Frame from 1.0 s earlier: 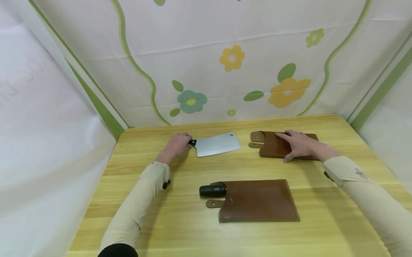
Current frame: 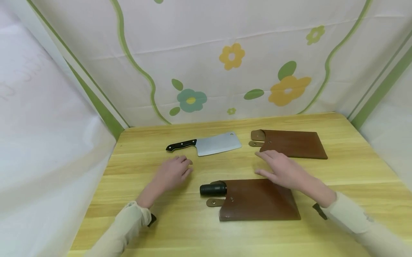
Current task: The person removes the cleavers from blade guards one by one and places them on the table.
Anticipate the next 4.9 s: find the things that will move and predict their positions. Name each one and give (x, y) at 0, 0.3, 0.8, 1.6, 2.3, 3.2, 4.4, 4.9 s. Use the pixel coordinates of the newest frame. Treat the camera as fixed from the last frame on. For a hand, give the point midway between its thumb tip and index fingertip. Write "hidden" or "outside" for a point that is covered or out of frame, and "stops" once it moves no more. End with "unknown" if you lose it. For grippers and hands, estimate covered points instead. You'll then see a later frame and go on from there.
brown leather blade guard: (257, 199) (257, 199) (257, 199) (257, 199) (257, 199) (253, 197) (261, 193) (267, 191)
left hand: (192, 168) (197, 182) (202, 193) (212, 193) (219, 192) (214, 189) (204, 188) (197, 188)
right hand: (257, 163) (250, 176) (240, 197) (239, 206) (238, 204) (235, 201) (245, 197) (250, 195)

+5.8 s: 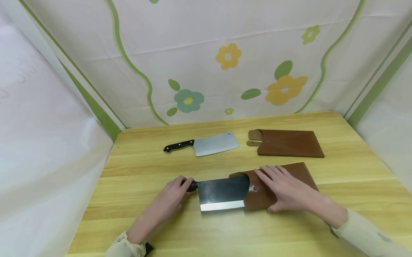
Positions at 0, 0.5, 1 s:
brown leather blade guard: (279, 187) (295, 185) (301, 184)
right hand: (263, 191) (278, 188) (285, 187)

